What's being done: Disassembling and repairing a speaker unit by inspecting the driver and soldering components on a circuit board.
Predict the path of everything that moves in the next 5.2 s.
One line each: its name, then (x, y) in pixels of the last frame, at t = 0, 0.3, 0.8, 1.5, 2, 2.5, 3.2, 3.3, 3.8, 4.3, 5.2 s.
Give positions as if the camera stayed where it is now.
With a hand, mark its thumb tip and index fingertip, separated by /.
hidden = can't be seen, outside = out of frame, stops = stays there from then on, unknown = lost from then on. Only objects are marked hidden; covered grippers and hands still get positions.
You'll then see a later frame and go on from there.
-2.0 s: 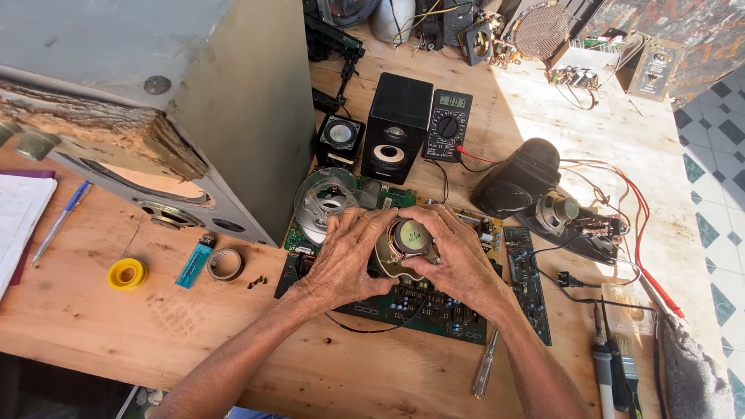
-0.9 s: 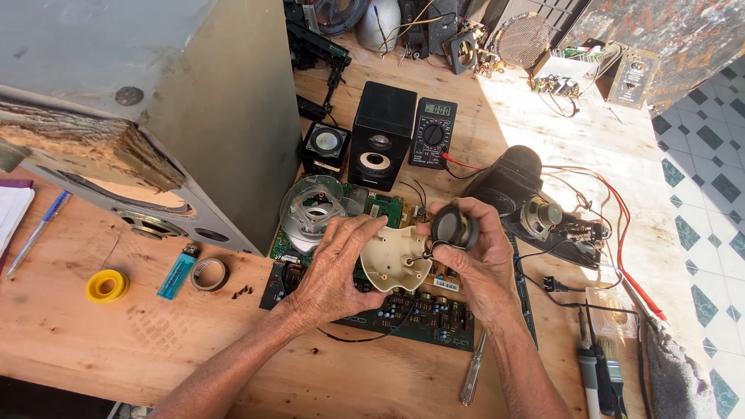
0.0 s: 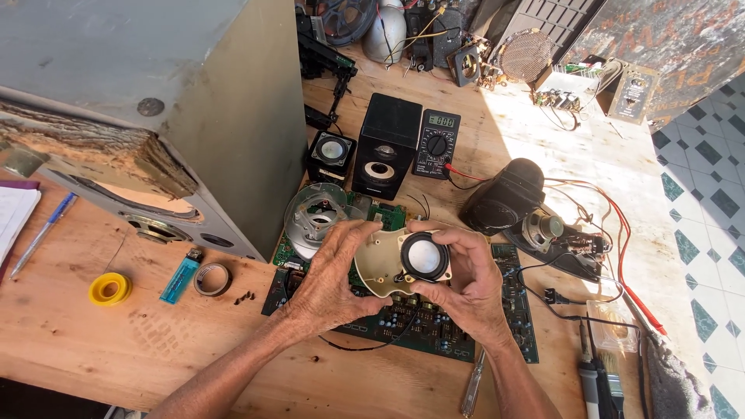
small round speaker driver: (424, 257) (407, 252) (386, 256) (394, 263) (400, 270) (404, 246) (397, 252) (397, 253) (392, 257) (395, 260) (393, 266)
cream plastic speaker housing: (385, 264) (376, 266) (371, 266) (377, 254) (383, 250) (383, 254) (372, 262) (370, 262) (384, 254) (386, 260) (387, 266)
left hand: (389, 304)/(381, 226) (386, 311)/(380, 227) (386, 303)/(376, 225) (377, 288)/(371, 225) (376, 286)/(374, 230) (386, 289)/(383, 219) (392, 278)/(391, 217) (390, 277)/(392, 220) (393, 283)/(391, 213) (386, 286)/(392, 223) (389, 293)/(399, 227)
right hand: (414, 288)/(435, 239) (396, 285)/(419, 241) (385, 283)/(387, 237) (402, 250)/(398, 242) (422, 277)/(415, 271) (421, 240)/(405, 242) (391, 248)/(388, 247) (389, 249)/(385, 242) (396, 266)/(384, 263) (409, 260)/(386, 252) (399, 256)/(401, 265)

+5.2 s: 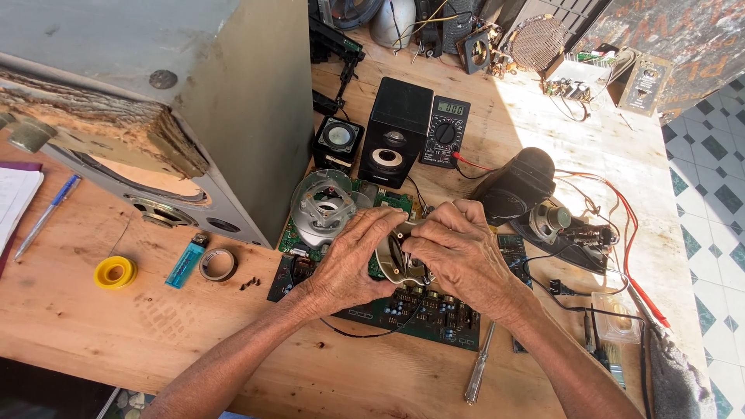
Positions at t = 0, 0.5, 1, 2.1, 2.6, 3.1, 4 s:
left hand: (397, 281)/(408, 215) (397, 280)/(410, 214) (398, 284)/(413, 218) (395, 288)/(415, 219) (394, 285)/(415, 216) (402, 288)/(416, 224) (412, 292)/(405, 236)
right hand: (410, 244)/(411, 253) (411, 248)/(417, 250) (408, 247)/(424, 252) (414, 257)/(427, 258) (422, 251)/(435, 257) (417, 254)/(428, 258) (413, 246)/(407, 256)

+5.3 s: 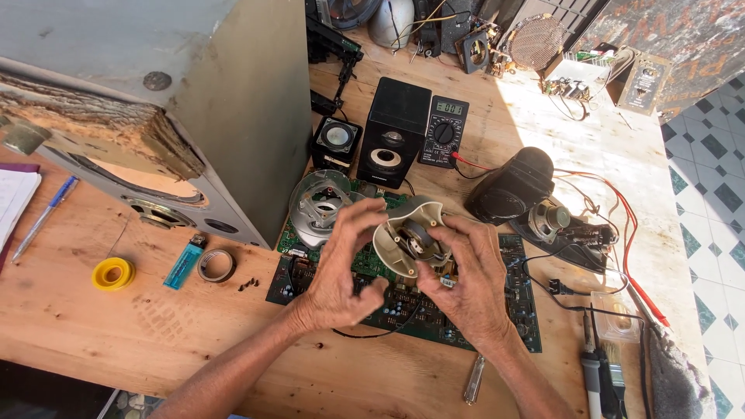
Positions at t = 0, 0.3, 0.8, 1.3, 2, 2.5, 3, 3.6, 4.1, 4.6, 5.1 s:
small round speaker driver: (416, 241) (414, 237) (406, 246) stops
gray soldering iron: (590, 367) (590, 367) (590, 367) (590, 367) (590, 367) (590, 367) (590, 367) (590, 367) (590, 367) (626, 373) hidden
black-handled screwdriver: (602, 361) (602, 361) (602, 361) (602, 361) (602, 361) (602, 361) (624, 382) (690, 401) (668, 395) (639, 384) (639, 384)
left hand: (379, 281)/(387, 217) (380, 260)/(397, 210) (385, 267)/(397, 219) (400, 273)/(407, 227) (397, 274)/(400, 231) (393, 275)/(395, 219) (376, 278)/(385, 238) (384, 284)/(390, 249) (375, 280)/(380, 252) (377, 278)/(381, 252) (432, 327)/(445, 292)
right hand: (421, 257)/(430, 232) (422, 251)/(430, 226) (414, 258)/(420, 236) (418, 255)/(422, 235) (555, 317)/(556, 301) (622, 399)/(625, 396) (605, 404)/(609, 401) outside/(675, 415) (609, 410)/(616, 406) outside/(601, 412) outside

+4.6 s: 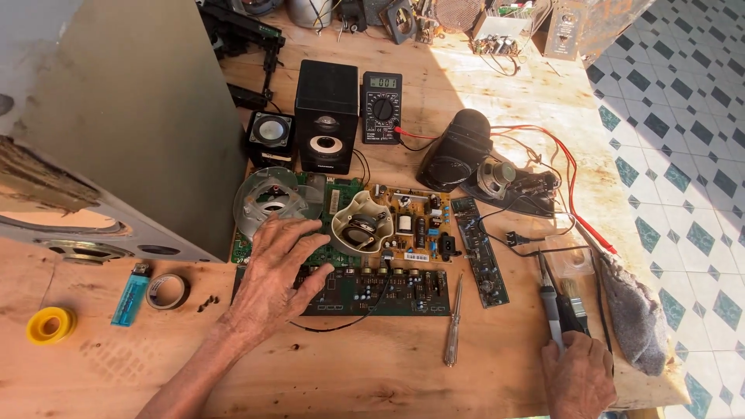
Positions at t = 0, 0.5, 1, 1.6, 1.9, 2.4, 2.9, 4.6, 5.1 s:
small round speaker driver: (361, 232) (361, 232) (361, 232) (361, 232) (361, 232) (356, 230) (358, 226) (397, 241) (365, 229)
cream plastic speaker housing: (362, 226) (362, 226) (362, 226) (362, 226) (359, 225) (362, 223) (364, 220) (403, 237) (374, 224)
gray soldering iron: (549, 305) (586, 321) (462, 307) (415, 257) (425, 215) (448, 196) (450, 194) (421, 199) (419, 224)
left hand: (327, 267)/(326, 240) (385, 302)/(388, 266) (465, 286)/(472, 281) (419, 260)/(414, 232) (365, 273)/(341, 198) (374, 265)/(341, 195) (372, 253)/(342, 195) (361, 230)/(370, 227) (327, 219)/(339, 213)
right hand: (556, 349)/(569, 338) (610, 364)/(610, 343) (518, 327)/(503, 315) (411, 258)/(400, 217) (425, 213)/(410, 198) (468, 181)/(442, 181) (468, 182)/(443, 179) (440, 204)/(435, 174) unknown

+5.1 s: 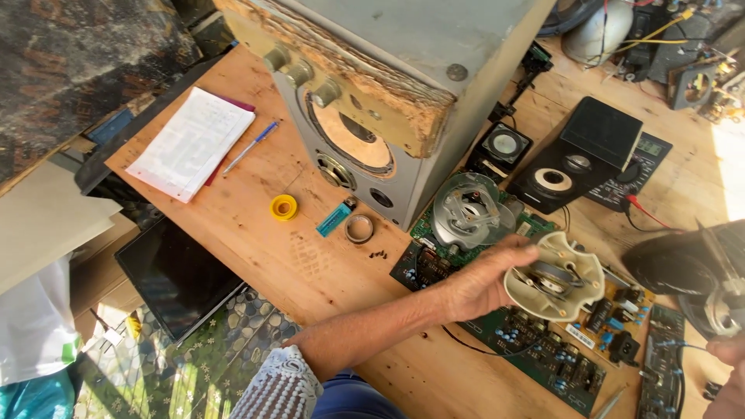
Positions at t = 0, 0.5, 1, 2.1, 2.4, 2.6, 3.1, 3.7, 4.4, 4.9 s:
small round speaker driver: (552, 279) (555, 284) (550, 283) (532, 280) (530, 275) (534, 275) (531, 280) stops
cream plastic speaker housing: (554, 278) (555, 282) (542, 278) (522, 278) stops
gray soldering iron: (695, 332) (692, 371) outside (656, 400) (660, 391) (658, 378) (654, 385) (644, 376) (640, 376) (636, 370)
left hand: (533, 252)/(538, 251) (523, 250)/(547, 248) (505, 270)/(529, 249) (483, 262)/(510, 246) (483, 253)/(512, 243) (487, 269)/(515, 245) (499, 286)/(513, 245) (501, 278)/(511, 244) (503, 280)/(512, 246) (505, 282)/(517, 250)

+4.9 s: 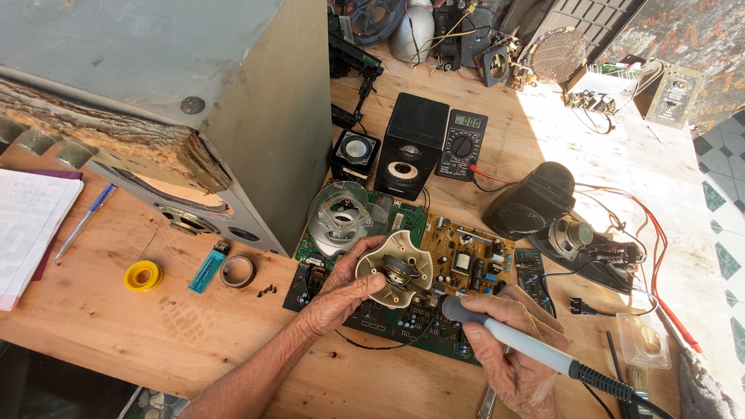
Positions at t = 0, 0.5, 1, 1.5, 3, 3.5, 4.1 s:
gray soldering iron: (485, 322) (496, 333) (487, 319) (486, 311) stops
left hand: (381, 277)/(391, 243) (383, 274)/(390, 245) (387, 277)/(392, 247) (387, 284)/(395, 248) (394, 295)/(398, 247) (398, 296)/(397, 249) (400, 300)/(398, 249)
right hand: (471, 320)/(471, 299) (486, 332)/(480, 306) (472, 318)/(468, 296) (476, 313)/(472, 289) (468, 312)/(466, 290) stops

